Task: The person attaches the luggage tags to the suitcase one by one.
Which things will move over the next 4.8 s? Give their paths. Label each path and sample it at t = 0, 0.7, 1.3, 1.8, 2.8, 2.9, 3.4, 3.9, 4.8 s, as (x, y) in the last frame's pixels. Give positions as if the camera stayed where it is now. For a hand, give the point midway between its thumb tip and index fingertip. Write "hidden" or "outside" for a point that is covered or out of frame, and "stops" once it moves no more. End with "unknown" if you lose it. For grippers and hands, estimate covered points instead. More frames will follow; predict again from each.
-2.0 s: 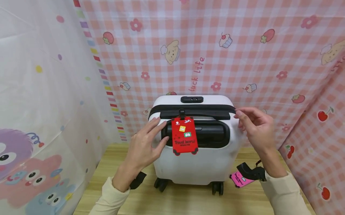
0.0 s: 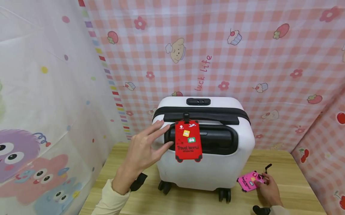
pink luggage tag: (251, 181) (251, 184) (253, 187) (254, 185) (265, 165) (268, 162) (281, 153) (275, 151) (238, 168)
right hand: (255, 173) (255, 177) (257, 176) (258, 171) (267, 146) (269, 144) (285, 132) (278, 125) (235, 137)

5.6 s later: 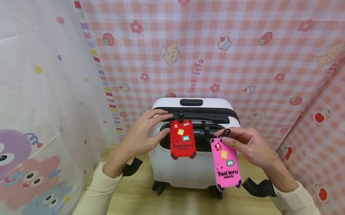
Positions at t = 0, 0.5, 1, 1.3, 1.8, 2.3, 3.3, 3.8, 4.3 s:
pink luggage tag: (225, 162) (221, 149) (212, 141) (212, 142) (211, 140) (211, 140) (211, 141) stops
left hand: (171, 124) (193, 113) (200, 117) (200, 118) (200, 118) (198, 116) (199, 112) (198, 110) (198, 107)
right hand: (216, 136) (212, 126) (206, 120) (206, 120) (204, 119) (204, 118) (206, 120) stops

